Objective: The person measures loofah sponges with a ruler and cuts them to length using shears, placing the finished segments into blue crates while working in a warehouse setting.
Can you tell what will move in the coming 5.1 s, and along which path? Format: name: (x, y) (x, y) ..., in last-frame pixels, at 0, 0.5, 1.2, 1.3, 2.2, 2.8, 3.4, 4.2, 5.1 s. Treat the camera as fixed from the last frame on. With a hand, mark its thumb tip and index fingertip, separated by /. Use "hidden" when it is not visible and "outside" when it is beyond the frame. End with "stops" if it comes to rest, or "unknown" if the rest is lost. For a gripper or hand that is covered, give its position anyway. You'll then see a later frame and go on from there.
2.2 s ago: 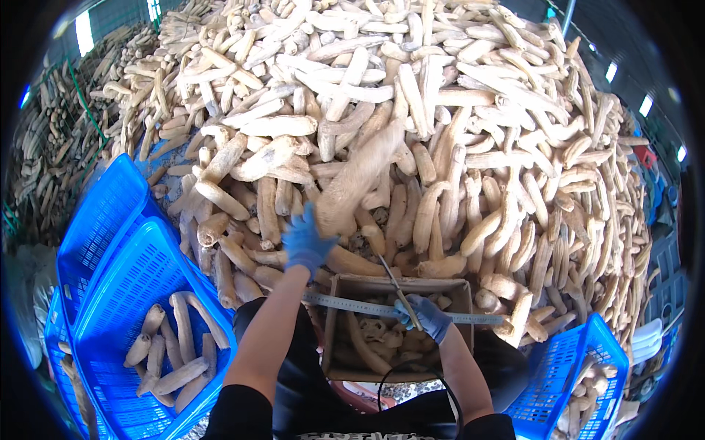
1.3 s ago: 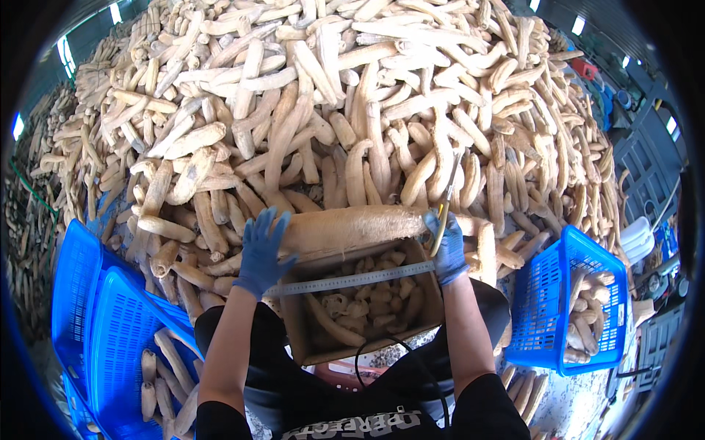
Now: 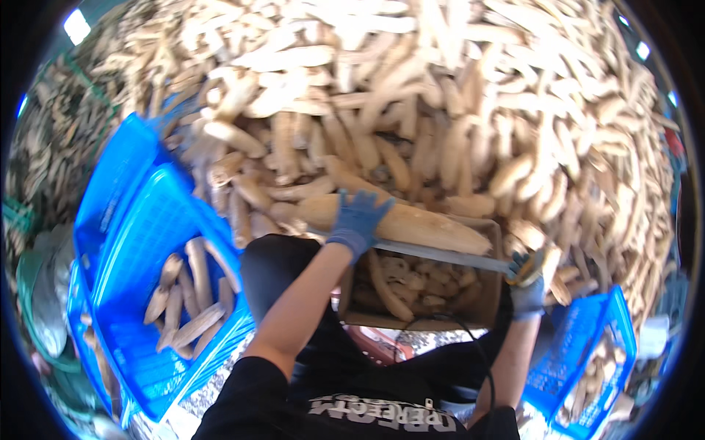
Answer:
yellow-handled shears: (527, 267) (535, 261) (522, 253) (499, 255) (476, 262) (485, 274) (586, 376) (489, 175) (438, 231)
long thick loofah: (397, 223) (392, 228) (399, 158) (397, 162) (392, 183) (385, 194) (624, 327) hidden hidden
curved tapering loofah: (452, 151) (452, 151) (452, 151) (452, 151) (452, 151) (452, 151) (452, 151) (452, 151) (385, 172)
left hand: (376, 240)/(388, 200) (368, 241)/(384, 202) (387, 194)/(395, 175) (388, 185)/(404, 178) (349, 159)/(379, 149) (328, 145)/(340, 128) (335, 152)/(345, 151) (309, 137)/(314, 135) (393, 167)/(380, 152)
right hand: (542, 258)/(528, 253) (536, 255)/(523, 261) (522, 252)/(508, 254) (496, 255)/(482, 253) (458, 272)/(459, 258) (454, 298)/(474, 261) (610, 372)/(607, 349) (482, 189)/(502, 178) (439, 250)/(461, 228)

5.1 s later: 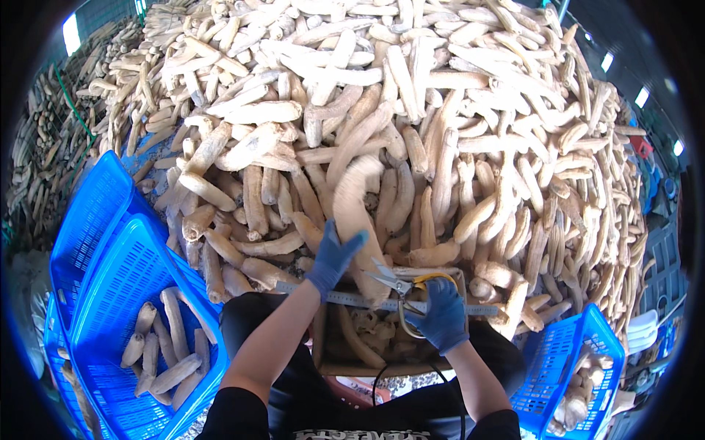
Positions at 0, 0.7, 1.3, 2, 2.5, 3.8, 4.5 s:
yellow-handled shears: (405, 288) (409, 308) (464, 283) (404, 314) (399, 323) stops
curved tapering loofah: (355, 229) (327, 223) (381, 239) (358, 257) (360, 278) (357, 274) (355, 279)
left hand: (361, 231)/(349, 215) (310, 219)/(336, 212) (379, 282)/(377, 252) (374, 278)/(374, 236) (375, 298)/(383, 257) (385, 293)/(387, 252) (377, 305)/(380, 266)
right hand: (407, 306)/(427, 284) (390, 328)/(408, 309) (427, 293)/(446, 276) (393, 333)/(413, 315) (388, 331)/(404, 324) (388, 326)/(403, 322) (394, 341)/(392, 327)

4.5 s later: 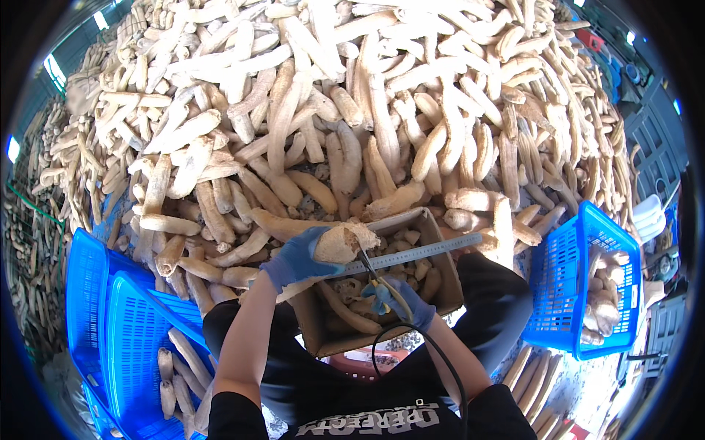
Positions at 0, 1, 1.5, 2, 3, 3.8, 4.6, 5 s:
yellow-handled shears: (373, 277) (395, 319) (406, 272) (399, 249) (401, 263) (392, 280) (515, 333) hidden
curved tapering loofah: (319, 253) (337, 305) (311, 239) (322, 252) (296, 249) (335, 254) (493, 339) hidden
left hand: (339, 272)/(330, 231) (366, 315)/(377, 283) (260, 221)/(273, 207) (330, 269)/(329, 226) (299, 259)/(291, 232) (339, 276)/(330, 239) (477, 335)/(512, 326) (505, 309)/(527, 303)
right hand: (373, 302)/(370, 288) (390, 328)/(392, 333) (372, 300)/(387, 280) (382, 271)/(389, 256) (390, 271)/(388, 272) (382, 290)/(392, 292) (505, 354)/(506, 344) unknown

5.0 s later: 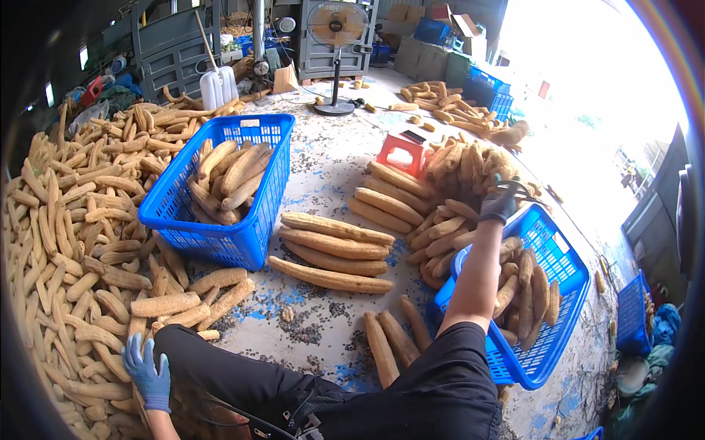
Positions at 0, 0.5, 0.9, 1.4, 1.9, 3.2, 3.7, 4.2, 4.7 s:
yellow-handled shears: (518, 191) (241, 231) (120, 398) (142, 423) (144, 420) (156, 408) (143, 424) (133, 438) outside
grey-stained loofah: (126, 431) (126, 431) (126, 431) (125, 431) outside hidden hidden hidden hidden
long ridged loofah: (143, 439) (143, 439) (143, 439) (143, 439) (143, 439) (143, 439) (143, 439) (143, 439) outside
left hand: (159, 359)/(147, 343) outside unknown
right hand: (507, 177)/(500, 177) (237, 238)/(236, 241) (129, 400)/(115, 384) (144, 425)/(140, 411) (147, 426)/(152, 418) (156, 421)/(164, 418) (159, 433)/(170, 427) outside/(129, 430) outside

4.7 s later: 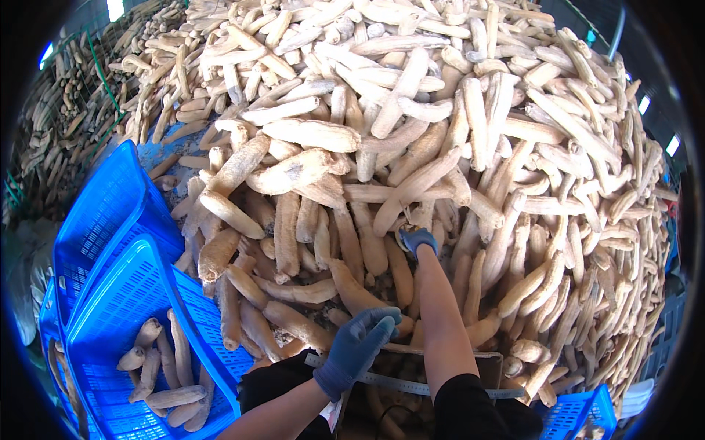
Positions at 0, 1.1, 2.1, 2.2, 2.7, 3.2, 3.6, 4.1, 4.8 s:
yellow-handled shears: (404, 234) (576, 368) (514, 404) (513, 402) (516, 403) (507, 397) (478, 393) (471, 406) (513, 392)
long ridged loofah: (422, 225) (453, 350) (398, 338) (399, 339) (389, 339) (412, 328) (410, 327) (401, 331) (427, 350)
left hand: (386, 319)/(393, 309) (402, 412)/(429, 369) (376, 351)/(398, 333) (376, 348)/(396, 333) (372, 350)/(392, 335) (377, 355)/(401, 329) (376, 355)/(401, 333) (374, 352)/(406, 338) (420, 413)/(422, 384)
right hand: (400, 232)/(421, 234) (553, 377)/(558, 363) (526, 394)/(514, 391) (523, 394)/(511, 390) (518, 399)/(502, 397) (494, 404)/(494, 397) (455, 410)/(478, 388) (459, 415)/(463, 413) (505, 397)/(497, 384)

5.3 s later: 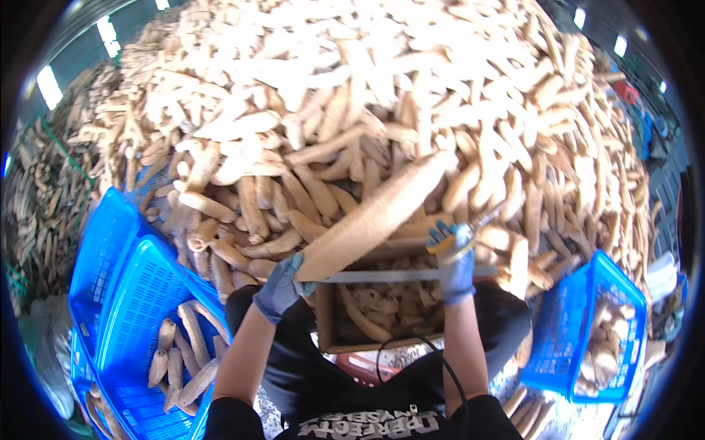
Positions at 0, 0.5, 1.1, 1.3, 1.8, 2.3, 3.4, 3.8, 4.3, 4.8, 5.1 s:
yellow-handled shears: (465, 235) (451, 258) (410, 277) (376, 269) (339, 261) (357, 257) (346, 224) (358, 195) (374, 203) (410, 211) (480, 184)
long ridged loofah: (371, 220) (214, 158) (204, 211) (200, 185) (263, 240) (305, 207) hidden hidden hidden hidden hidden
fat curved loofah: (308, 229) (308, 229) (308, 229) (308, 229) (308, 229) (308, 229) (308, 229) (311, 184) (324, 151) (343, 163) (367, 179)
left hand: (294, 258)/(314, 255) (227, 253)/(220, 237) (197, 275)/(211, 260) (244, 265)/(229, 244) (253, 247)/(266, 230) (292, 255)/(294, 241) (229, 210)/(238, 203) (243, 208)/(246, 205) (293, 224)/(260, 193) (284, 218)/(263, 199) (304, 233)/(283, 200)
right hand: (461, 230)/(453, 228) (449, 250)/(441, 254) (411, 263)/(404, 264) (375, 251)/(368, 251) (339, 264)/(318, 268) (349, 280)/(342, 272) (355, 233)/(358, 214) (357, 213)/(365, 200) (367, 215)/(364, 208) (405, 221)/(404, 218) (470, 194)/(466, 188)

